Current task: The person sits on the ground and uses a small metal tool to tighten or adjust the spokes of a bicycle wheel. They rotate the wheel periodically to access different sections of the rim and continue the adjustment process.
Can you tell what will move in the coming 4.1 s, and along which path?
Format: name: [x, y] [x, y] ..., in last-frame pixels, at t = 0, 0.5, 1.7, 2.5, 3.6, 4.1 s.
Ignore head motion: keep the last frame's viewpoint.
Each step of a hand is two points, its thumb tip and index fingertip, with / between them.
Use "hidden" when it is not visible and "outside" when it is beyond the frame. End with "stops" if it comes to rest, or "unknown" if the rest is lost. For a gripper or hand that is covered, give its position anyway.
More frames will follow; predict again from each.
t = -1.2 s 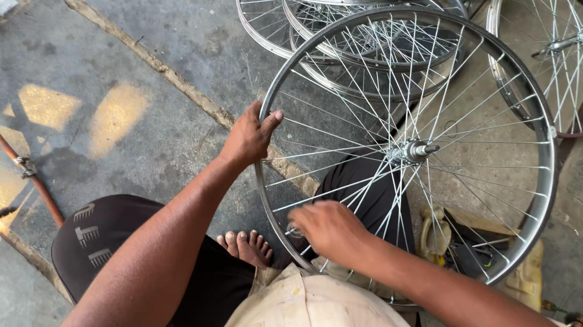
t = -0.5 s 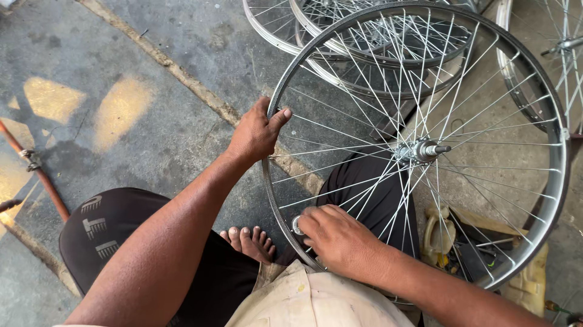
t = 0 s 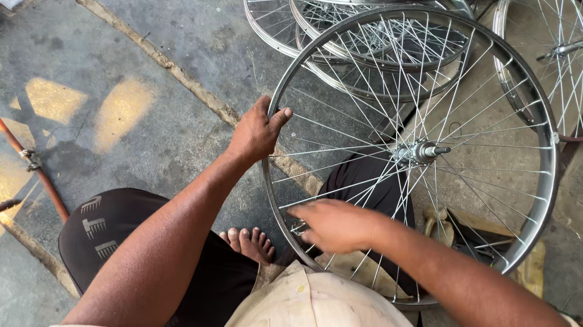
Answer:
silver spoked bicycle wheel: [412, 153] [412, 153] [414, 155] [411, 156] [400, 145] [275, 87]
small round metal spoke wrench: [299, 228] [298, 229] [301, 205] [291, 207] hidden hidden
left hand: [292, 110]/[272, 105] [292, 111]/[274, 113] [300, 108]/[283, 111] [293, 113]/[276, 116] [293, 193]/[287, 193] [221, 203]/[218, 163]
right hand: [302, 239]/[291, 210] [305, 236]/[303, 220] [298, 208]/[300, 195] [295, 218]/[299, 207] [430, 105]/[431, 110] [330, 37]/[323, 44]

